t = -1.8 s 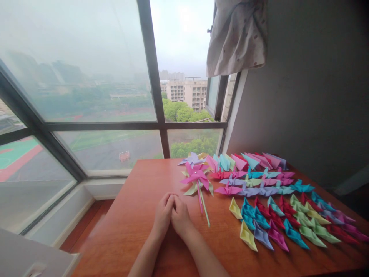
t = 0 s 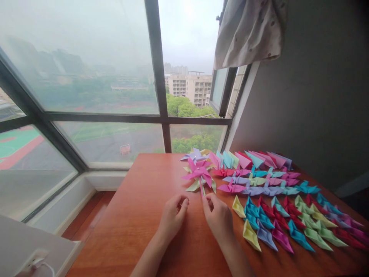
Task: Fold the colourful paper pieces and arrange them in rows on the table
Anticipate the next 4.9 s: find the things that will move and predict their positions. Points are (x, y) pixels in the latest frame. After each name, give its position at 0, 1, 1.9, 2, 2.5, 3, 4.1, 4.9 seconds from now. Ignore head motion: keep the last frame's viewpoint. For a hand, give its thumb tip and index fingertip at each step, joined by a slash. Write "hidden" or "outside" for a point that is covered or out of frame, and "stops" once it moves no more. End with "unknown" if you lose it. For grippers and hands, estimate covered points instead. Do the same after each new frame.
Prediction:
pink paper pinwheel: (199, 171) (199, 171) (201, 165) (197, 164) (171, 171) (145, 162) (145, 158) (143, 158)
left hand: (188, 201)/(189, 207) (192, 210)/(195, 213) (193, 210)/(195, 213) (195, 208)/(197, 211) (194, 199)/(191, 206) (159, 182)/(156, 188) (140, 175)/(139, 176) (200, 173)/(200, 171)
right hand: (205, 200)/(204, 205) (202, 207)/(206, 216) (208, 208)/(206, 218) (205, 210)/(204, 220) (199, 213)/(198, 219) (201, 211)/(199, 217) stops

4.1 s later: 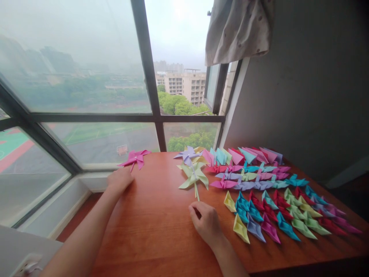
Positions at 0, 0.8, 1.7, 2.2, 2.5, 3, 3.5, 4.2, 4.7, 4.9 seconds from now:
lavender paper pinwheel: (189, 154) (189, 153) (148, 158) stops
light green paper pinwheel: (193, 175) (193, 175) (193, 175) (190, 179) (189, 176) (178, 177) (115, 173) (123, 174) stops
large yellow paper pinwheel: (197, 161) (197, 161) (197, 161) (197, 161) (197, 161) (197, 161) (197, 161) (189, 164) (125, 180) (109, 197)
left hand: (132, 175)/(131, 176) (193, 171)/(193, 169) (155, 173)/(152, 176) (177, 200)/(177, 205) (193, 214)/(197, 215) (187, 203)/(186, 211) (129, 187)/(128, 196) (147, 208)/(145, 216) (164, 245)/(161, 257) (164, 249)/(165, 258)
right hand: (192, 207)/(190, 213) (194, 205)/(191, 211) (198, 204)/(201, 204) (203, 205)/(204, 209) (201, 204)/(201, 208) (191, 209)/(189, 210) (197, 201)/(198, 200) (198, 194)/(198, 199) (162, 207)/(162, 209) (149, 215)/(151, 213)

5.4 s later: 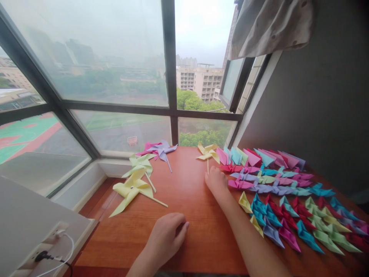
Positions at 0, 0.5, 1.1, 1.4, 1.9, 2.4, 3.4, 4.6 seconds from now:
small yellow paper pinwheel: (208, 153) (196, 150) (185, 148) stops
bunch of colourful paper boats: (270, 218) (270, 218) (270, 218) (270, 218) (270, 218) (270, 218) (269, 215) (257, 215)
left hand: (185, 222)/(182, 233) (191, 207)/(189, 214) (191, 208)/(190, 213) (192, 207)/(190, 214) (209, 224)/(211, 207) (256, 254)/(252, 211) (268, 250)/(262, 207) (261, 241)/(264, 214)

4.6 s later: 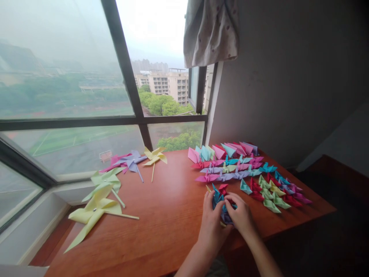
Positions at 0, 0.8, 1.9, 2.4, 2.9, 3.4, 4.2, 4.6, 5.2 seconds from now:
bunch of colourful paper boats: (222, 203) (130, 178) (133, 183) stops
bunch of colourful paper cranes: (214, 170) (214, 170) (214, 170) (214, 170) (214, 170) (214, 170) (214, 170) (214, 170) (190, 169)
left hand: (227, 226)/(227, 201) (134, 189)/(130, 179) (106, 177)/(99, 172) (115, 177)/(115, 170) (145, 172)/(146, 165) (209, 189)/(204, 170) (212, 173)/(207, 162) (209, 173)/(206, 163) (182, 170)/(183, 162)
right hand: (227, 200)/(223, 200) (154, 175)/(153, 168) (189, 192)/(185, 187) (189, 192)/(184, 189) (195, 188)/(191, 184) (228, 176)/(229, 167) (216, 163)/(216, 159) (217, 162)/(216, 165) (194, 161)/(193, 167)

